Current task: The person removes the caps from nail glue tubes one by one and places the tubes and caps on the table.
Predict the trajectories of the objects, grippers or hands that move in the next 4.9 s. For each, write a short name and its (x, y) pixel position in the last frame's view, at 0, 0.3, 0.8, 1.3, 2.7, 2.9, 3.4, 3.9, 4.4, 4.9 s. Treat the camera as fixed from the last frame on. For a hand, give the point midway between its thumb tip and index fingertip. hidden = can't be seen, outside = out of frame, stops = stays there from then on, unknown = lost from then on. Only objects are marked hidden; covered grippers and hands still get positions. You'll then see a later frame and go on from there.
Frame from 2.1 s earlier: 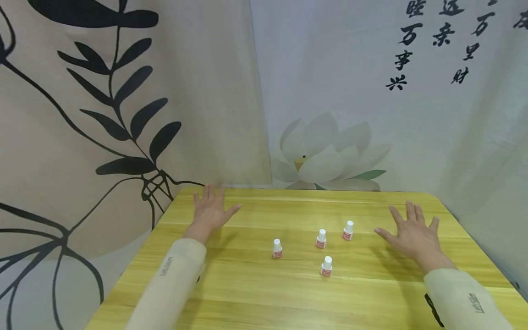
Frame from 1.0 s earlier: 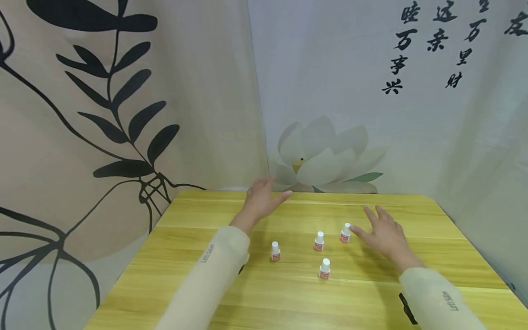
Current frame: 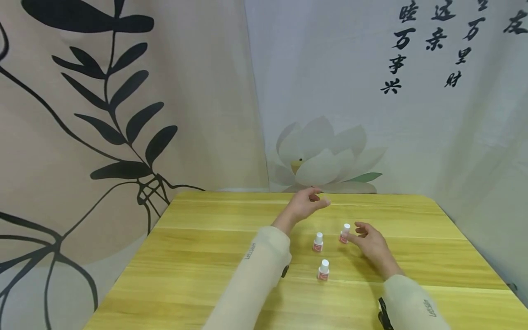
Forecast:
left hand: (320, 196) (328, 203) (336, 212) (338, 220) (342, 227) stops
right hand: (344, 228) (341, 231) (338, 234) stops

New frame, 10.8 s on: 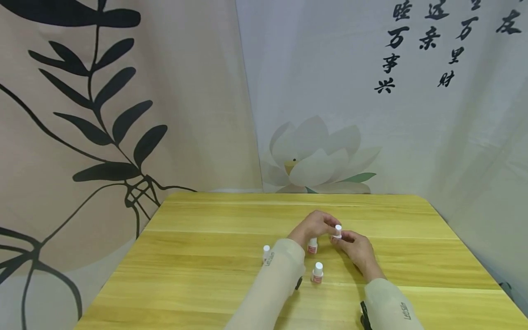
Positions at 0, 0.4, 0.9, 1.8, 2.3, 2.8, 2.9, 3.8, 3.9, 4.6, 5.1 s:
white nail glue cap with brush: (338, 228) (338, 228) (338, 228) (338, 224) (338, 221) (336, 219) (336, 219) (332, 219) (331, 219) (329, 220) (327, 220)
left hand: (335, 229) (335, 229) (334, 230) (335, 226) (336, 222) (333, 220) (333, 220) (328, 220) (328, 220) (324, 221) (321, 221)

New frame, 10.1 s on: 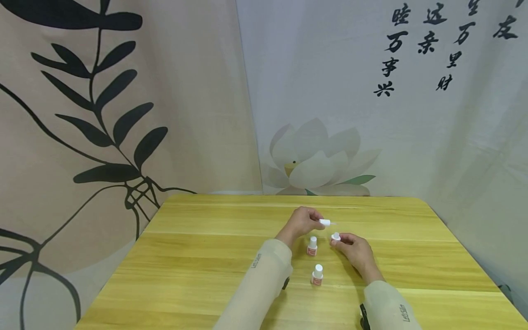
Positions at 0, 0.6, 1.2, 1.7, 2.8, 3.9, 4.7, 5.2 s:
white nail glue cap with brush: (325, 222) (325, 221) (324, 220) (325, 221) (325, 221) (326, 217) (316, 199) (306, 193)
left hand: (319, 224) (319, 223) (318, 223) (320, 224) (319, 225) (320, 220) (311, 204) (301, 198)

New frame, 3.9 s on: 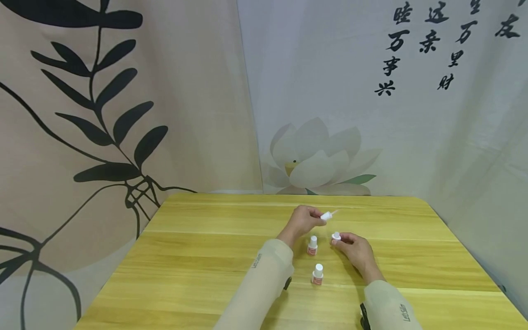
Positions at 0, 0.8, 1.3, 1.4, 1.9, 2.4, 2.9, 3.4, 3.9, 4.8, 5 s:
white nail glue cap with brush: (327, 216) (316, 199) (306, 192) (303, 190) (280, 192) (267, 201) (259, 211) (258, 215) (258, 216) (251, 215) (250, 215)
left hand: (320, 220) (311, 203) (301, 197) (298, 195) (276, 196) (263, 204) (256, 215) (255, 219) (256, 221) (252, 217) (252, 218)

